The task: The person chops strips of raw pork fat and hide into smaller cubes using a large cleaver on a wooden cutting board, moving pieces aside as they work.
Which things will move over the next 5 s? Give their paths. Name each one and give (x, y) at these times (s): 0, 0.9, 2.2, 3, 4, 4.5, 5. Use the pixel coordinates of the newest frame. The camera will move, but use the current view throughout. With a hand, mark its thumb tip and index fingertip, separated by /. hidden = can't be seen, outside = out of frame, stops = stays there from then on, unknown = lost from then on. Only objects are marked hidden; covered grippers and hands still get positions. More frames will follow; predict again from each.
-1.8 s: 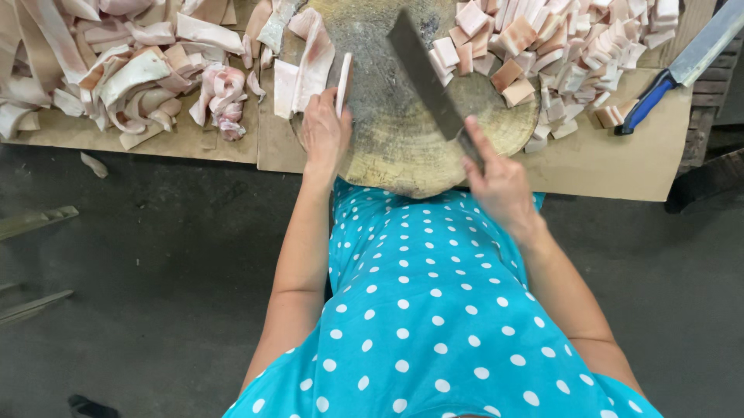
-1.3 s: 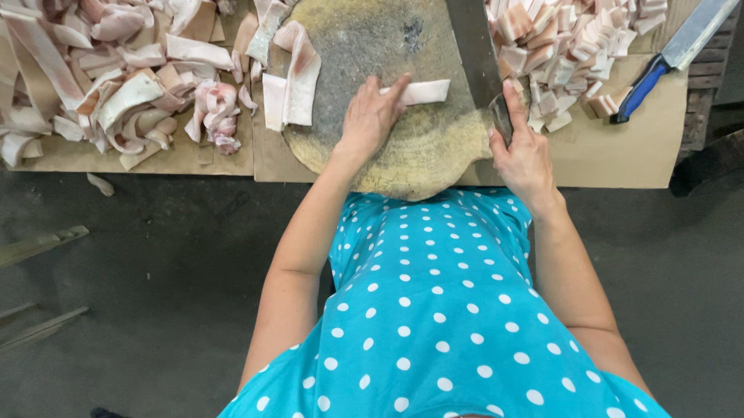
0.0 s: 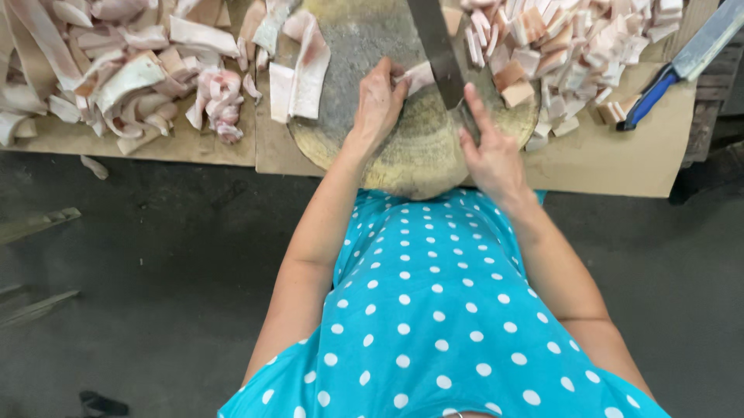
large cleaver: (439, 56) (476, 50) (482, 62) (480, 47) (448, 67) (544, 41) (500, 41)
pork fat strip with reddish patch: (309, 66) (309, 66) (414, 75) (415, 79) (403, 85) (425, 82) (418, 81)
left hand: (406, 80)/(398, 73) (348, 63)/(344, 47) (404, 80)/(385, 80) (393, 78)/(385, 85) (392, 80)/(384, 79) (403, 84)/(393, 79) (395, 84)/(392, 80)
right hand: (459, 127)/(472, 76) (483, 122)/(509, 68) (494, 137)/(519, 84) (477, 121)/(504, 85) (480, 138)/(496, 87) (514, 121)/(564, 80) (501, 121)/(534, 71)

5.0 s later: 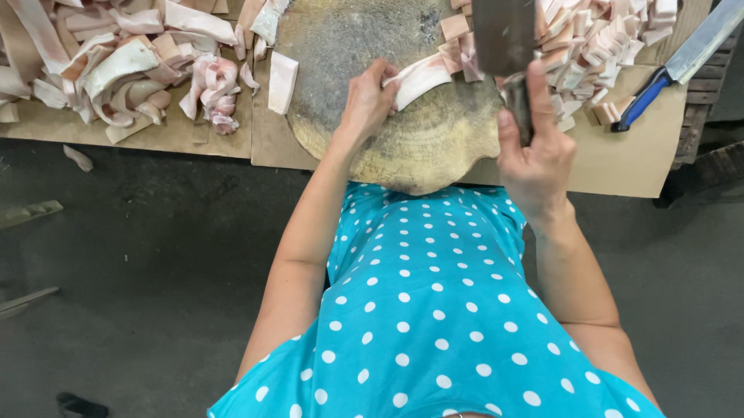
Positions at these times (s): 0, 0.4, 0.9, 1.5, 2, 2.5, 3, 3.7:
large cleaver: (506, 41) (452, 65) (430, 62) (416, 59) (434, 65) (481, 62) (473, 40) (439, 58)
short white pork fat slab: (281, 82) (281, 82) (281, 82) (281, 82) (287, 72) (405, 62) (435, 64) (432, 76)
left hand: (397, 81)/(394, 78) (395, 79)/(393, 71) (403, 80)/(398, 68) (402, 75)/(397, 65) (298, 81)/(276, 64) (384, 78)/(387, 68) (417, 71)/(413, 67) (417, 73)/(412, 63)
right hand: (504, 121)/(539, 72) (472, 144)/(488, 97) (455, 146)/(466, 100) (444, 141)/(451, 96) (459, 148)/(476, 102) (496, 130)/(517, 86) (473, 114)/(497, 67) (457, 134)/(468, 86)

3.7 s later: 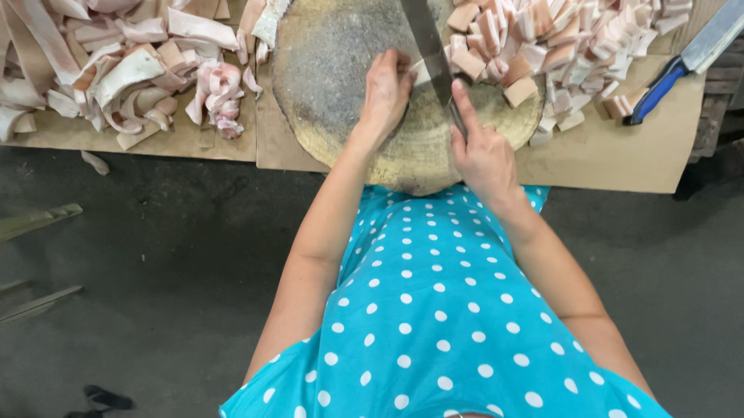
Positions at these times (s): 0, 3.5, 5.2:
large cleaver: (429, 52) outside outside
left hand: (410, 68)/(404, 58) outside unknown
right hand: (450, 129)/(460, 80) (387, 68)/(388, 2) (425, 86)/(443, 19)

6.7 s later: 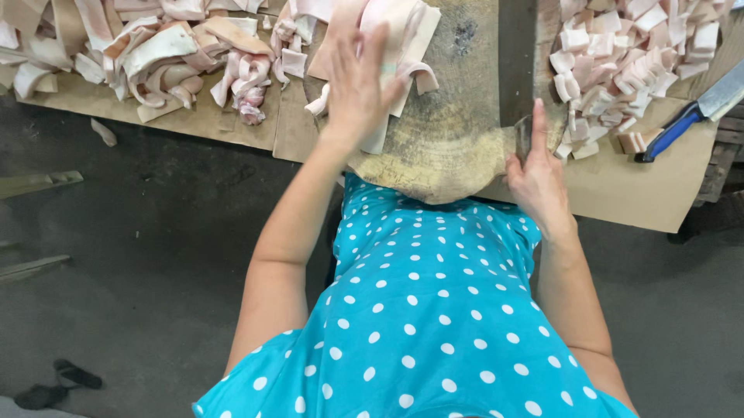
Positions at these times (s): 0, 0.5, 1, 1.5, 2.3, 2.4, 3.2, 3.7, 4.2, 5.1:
large cleaver: (517, 70) (563, 92) (557, 100) (558, 79) (527, 83) (552, 75) (557, 76) (553, 87) (520, 73) (569, 70)
long pale pork fat strip: hidden (366, 70) (476, 89) (478, 88) (470, 86) (473, 87) (476, 89) (467, 90) (473, 85) (479, 84)
left hand: (399, 78)/(385, 27) (367, 50)/(380, 29) (458, 83)/(430, 84) (447, 80)/(432, 81) (451, 77)/(437, 79) (457, 77)/(442, 81) (468, 77)/(450, 82) (448, 89)/(443, 68) (459, 77)/(448, 68) (466, 75)/(465, 68)
right hand: (511, 157)/(548, 100) (544, 169)/(584, 122) (542, 163)/(580, 122) (536, 143)/(578, 108) (525, 137)/(554, 94) (546, 133)/(586, 86) (535, 139)/(587, 103) (545, 129)/(581, 87) (512, 132)/(542, 84) (550, 140)/(602, 105)

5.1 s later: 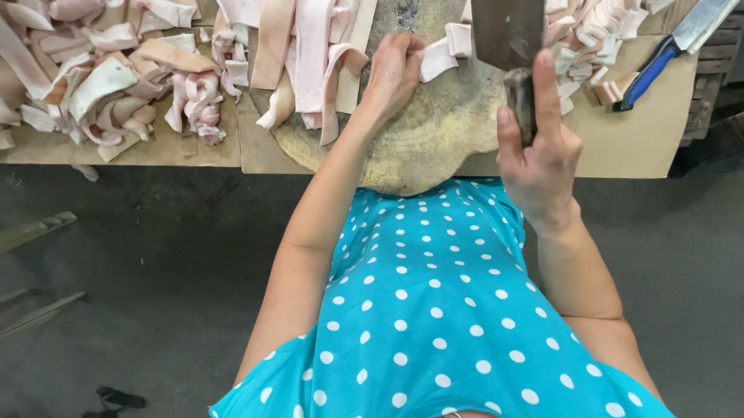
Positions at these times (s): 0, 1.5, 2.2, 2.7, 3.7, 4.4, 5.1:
large cleaver: (509, 37) (512, 55) (525, 40) (490, 50) (460, 52) (475, 53) (487, 48)
curled pork fat strip: (334, 74) (454, 75) (424, 46) (418, 54) (425, 65) (431, 70) (429, 70)
left hand: (421, 53)/(419, 46) (421, 78)/(431, 61) (379, 57)/(376, 43) (388, 62)/(383, 47) (408, 63)/(405, 52) (420, 63)/(419, 59) (382, 75)/(374, 56)
right hand: (507, 114)/(549, 70) (515, 120)/(546, 74) (522, 96)/(563, 53) (501, 110)/(524, 62) (476, 127)/(494, 77) (485, 121)/(507, 73) (487, 112)/(517, 68)

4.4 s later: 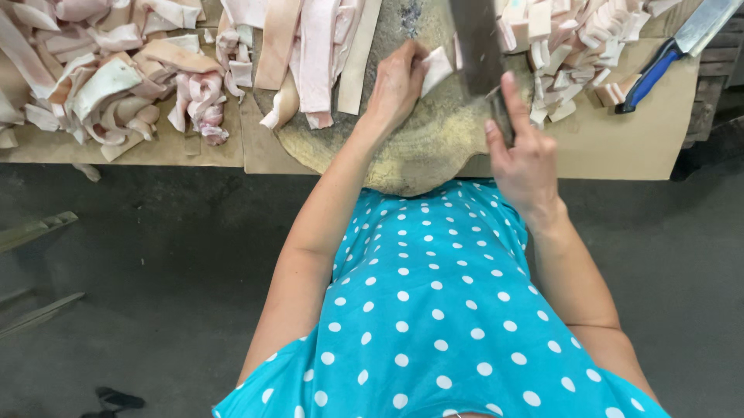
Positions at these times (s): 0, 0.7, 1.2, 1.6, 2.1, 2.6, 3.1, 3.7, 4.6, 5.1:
large cleaver: (479, 52) (492, 47) (492, 54) (498, 53) (503, 40) (527, 38) (503, 39) (496, 39) (431, 71) (485, 52)
straight cream pork hide strip: (359, 56) (359, 56) (381, 34) (456, 54) (433, 63) (419, 66) (421, 64) (410, 68) hidden hidden
wide pink pork fat strip: (316, 53) (316, 53) (316, 53) (316, 53) (316, 53) (316, 53) (316, 53) (316, 53) (322, 27) (405, 7)
left hand: (423, 63)/(423, 59) (385, 75)/(377, 55) (367, 55)/(373, 34) (401, 63)/(401, 50) (386, 78)/(376, 70) (394, 75)/(386, 68) (405, 71)/(398, 65) (405, 66)/(405, 54) (339, 52)/(303, 13) (371, 35)/(362, 0)
right hand: (489, 121)/(511, 72) (491, 112)/(521, 67) (501, 122)/(526, 74) (503, 118)/(531, 69) (495, 112)/(532, 65) (502, 112)/(550, 72) (499, 114)/(542, 71) (493, 123)/(536, 84) (465, 153)/(475, 107) (500, 133)/(518, 67)

